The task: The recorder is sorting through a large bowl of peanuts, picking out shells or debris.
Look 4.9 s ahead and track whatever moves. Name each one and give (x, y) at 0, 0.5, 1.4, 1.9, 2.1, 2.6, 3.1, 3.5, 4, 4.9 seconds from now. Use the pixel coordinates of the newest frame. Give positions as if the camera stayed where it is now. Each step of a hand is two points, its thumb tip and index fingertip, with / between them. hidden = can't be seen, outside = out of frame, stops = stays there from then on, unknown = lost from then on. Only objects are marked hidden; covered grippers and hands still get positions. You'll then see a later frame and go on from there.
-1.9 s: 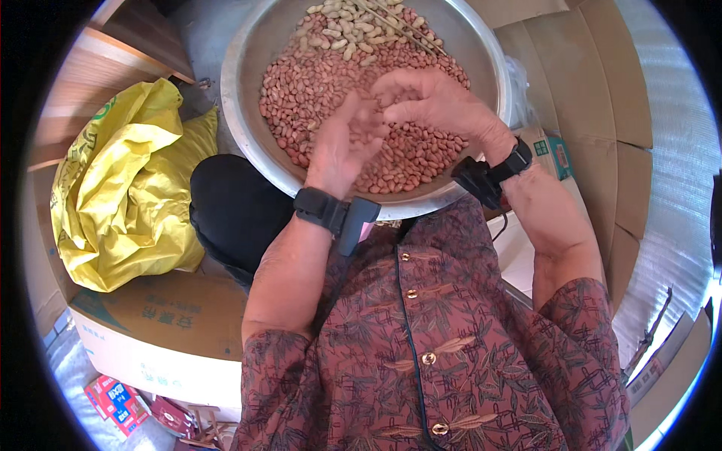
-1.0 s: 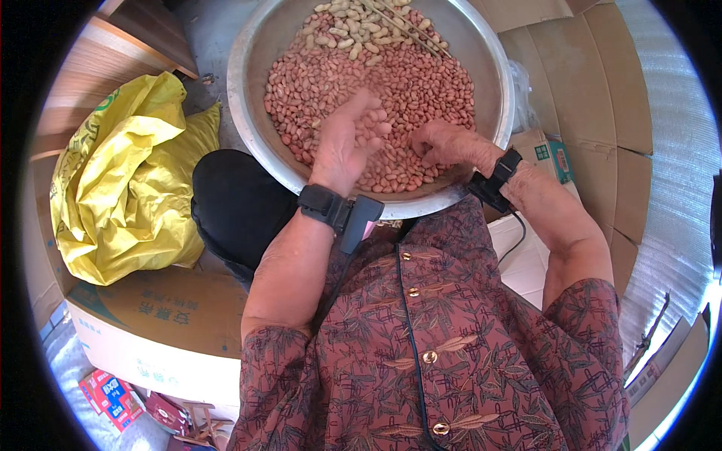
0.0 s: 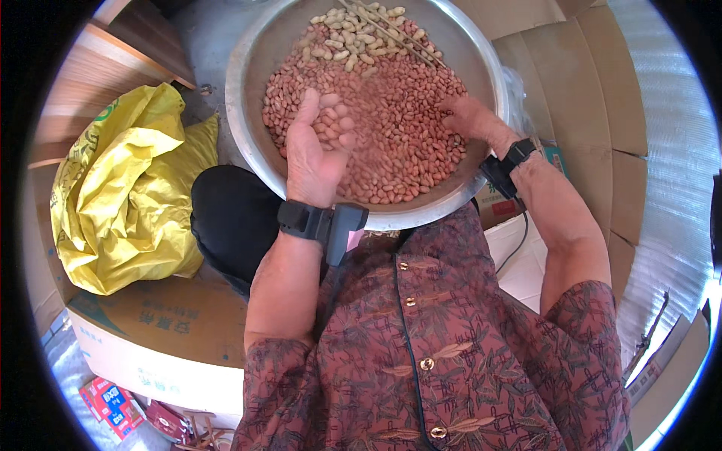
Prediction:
handful of shelled peanuts: (328, 124) (273, 103) (246, 96) (251, 96) (252, 96) (255, 101) (250, 102) stops
left hand: (308, 92)/(331, 100) (243, 69)/(273, 68) (222, 60)/(248, 58) (230, 58)/(251, 67) (231, 61)/(253, 69) (234, 62)/(254, 71) (228, 66)/(248, 72) stops
right hand: (444, 122)/(442, 112) (355, 122)/(343, 113) (404, 108)/(411, 95) (374, 109)/(365, 96) (345, 118)/(331, 98) (342, 122)/(336, 108) (324, 106)/(324, 100) (315, 115)/(315, 107) (328, 98)/(324, 96) (309, 118)/(304, 109)

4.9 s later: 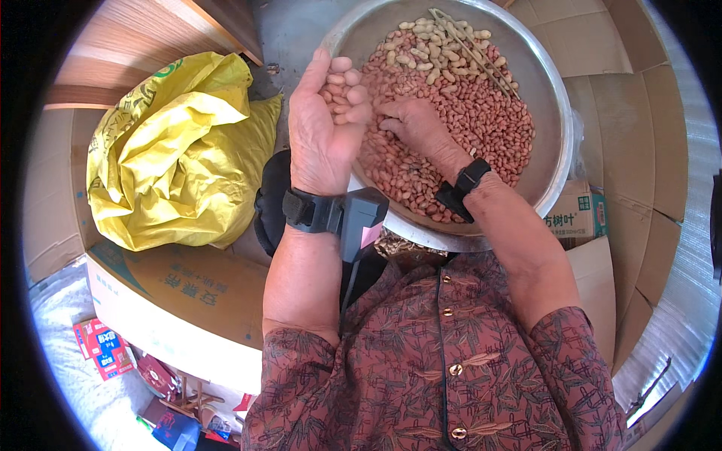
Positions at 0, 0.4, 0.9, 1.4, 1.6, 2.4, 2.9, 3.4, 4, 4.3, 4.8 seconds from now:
right hand: (383, 122)/(380, 112) (415, 101)/(407, 101) (382, 107)/(374, 97) (396, 101)/(397, 99) (379, 115)/(382, 108) (386, 132)/(393, 131) (402, 118)/(404, 125) (396, 129)/(397, 133) (460, 98)/(449, 106) (417, 111)/(414, 113) (414, 113)/(409, 104)

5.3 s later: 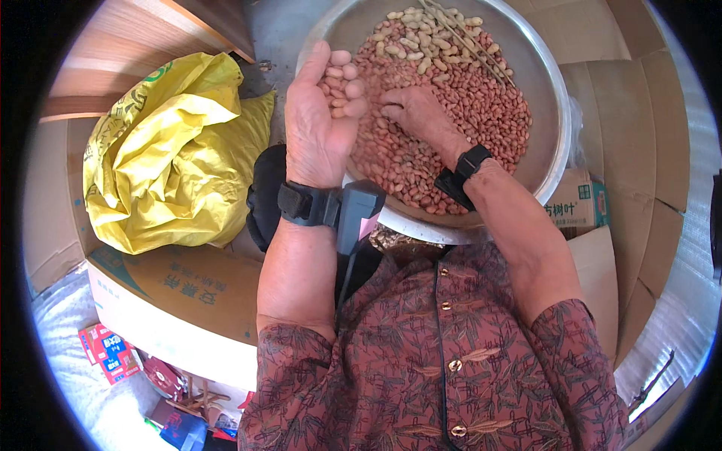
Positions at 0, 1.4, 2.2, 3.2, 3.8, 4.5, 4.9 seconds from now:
handful of shelled peanuts: (335, 89) (330, 87) (332, 86) (402, 118) (419, 113) (422, 120) (396, 109)
left hand: (320, 46)/(341, 60) (319, 43)/(338, 58) (319, 42)/(340, 55) (387, 83)/(409, 98) (396, 88)/(421, 93) (404, 85)/(426, 95) (378, 74)/(397, 79)
right hand: (389, 109)/(383, 103) (408, 156)/(406, 158) (415, 170)/(404, 158) (465, 68)/(449, 79) (451, 76)/(431, 80) (475, 76)/(451, 76) (472, 105)/(463, 104)

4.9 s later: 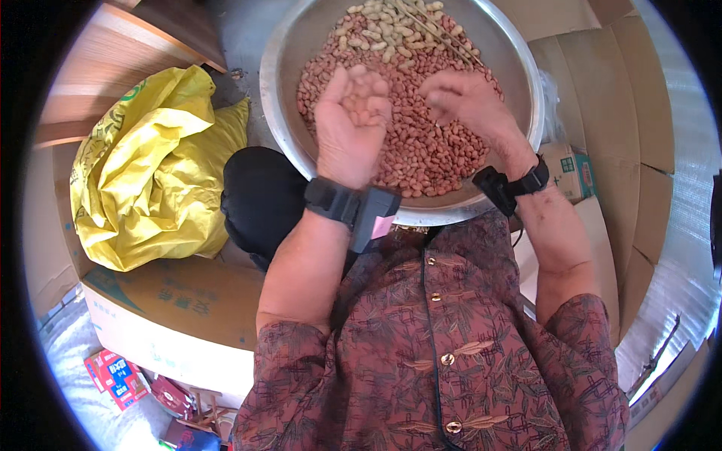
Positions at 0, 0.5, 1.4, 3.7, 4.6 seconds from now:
handful of shelled peanuts: (360, 100) (333, 100) (359, 118) (331, 103) (306, 102)
left hand: (339, 69)/(357, 71) (311, 70)/(332, 69) (340, 82)/(363, 90) (305, 75)/(330, 73) (282, 71)/(306, 67)
right hand: (435, 88)/(427, 89) (425, 148)/(405, 137) (390, 87)/(382, 81) (422, 123)/(406, 113) (381, 165)/(379, 163)

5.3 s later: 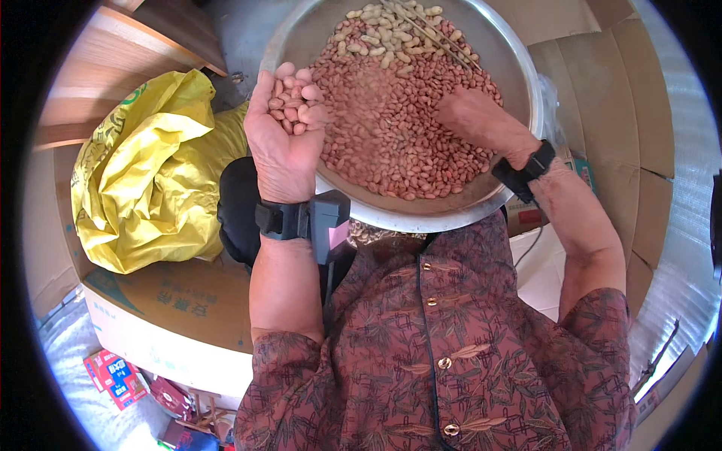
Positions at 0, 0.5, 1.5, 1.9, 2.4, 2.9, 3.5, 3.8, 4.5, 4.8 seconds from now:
handful of shelled peanuts: (290, 104) (299, 102) (306, 101) (307, 102) (309, 102) (312, 100) (318, 99) (317, 99) stops
left hand: (263, 73)/(287, 67) (275, 72)/(298, 67) (282, 72)/(304, 68) (284, 72)/(305, 68) (285, 72)/(306, 68) (291, 68)/(314, 65) (296, 65)/(320, 66) (295, 66)/(319, 66) (293, 66)/(315, 61) (288, 67)/(312, 62)
right hand: (457, 125)/(453, 124) (378, 139)/(372, 137) (403, 136)/(402, 136) (373, 149)/(373, 146) (420, 102)/(413, 104) (419, 112)/(410, 114) (419, 168)/(418, 162) (418, 161)/(419, 158) (377, 160)/(378, 152) (395, 141)/(393, 141)

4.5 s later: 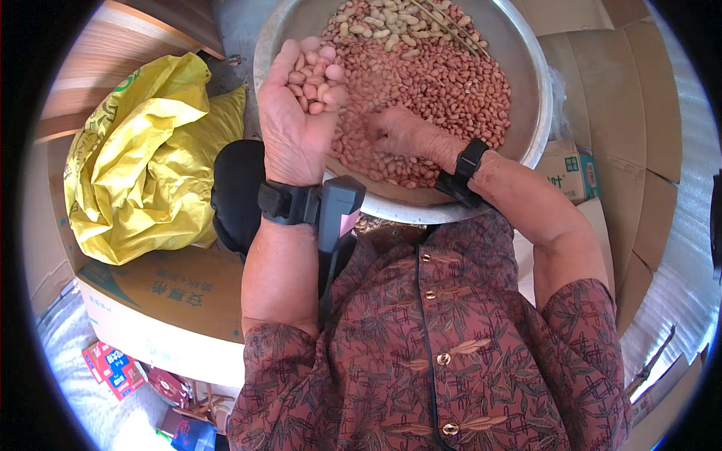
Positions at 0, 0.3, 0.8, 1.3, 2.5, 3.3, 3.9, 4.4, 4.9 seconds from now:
handful of shelled peanuts: (311, 80) (308, 82) (310, 80) (311, 77) (314, 81) (340, 99) (385, 140) (389, 133) (396, 140)
left hand: (288, 48)/(311, 42) (283, 48)/(308, 43) (288, 42)/(313, 44) (288, 43)/(314, 40) (292, 41)/(318, 44) (329, 58)/(346, 65) (371, 106)/(389, 115) (375, 102)/(391, 114) (382, 104)/(398, 120)
right hand: (376, 146)/(377, 138) (396, 127)/(393, 127) (388, 141)/(379, 132) (415, 102)/(414, 106) (435, 111)/(429, 106) (482, 139)/(485, 142) (446, 142)/(442, 141) (403, 158)/(407, 157) (418, 139)/(411, 142)

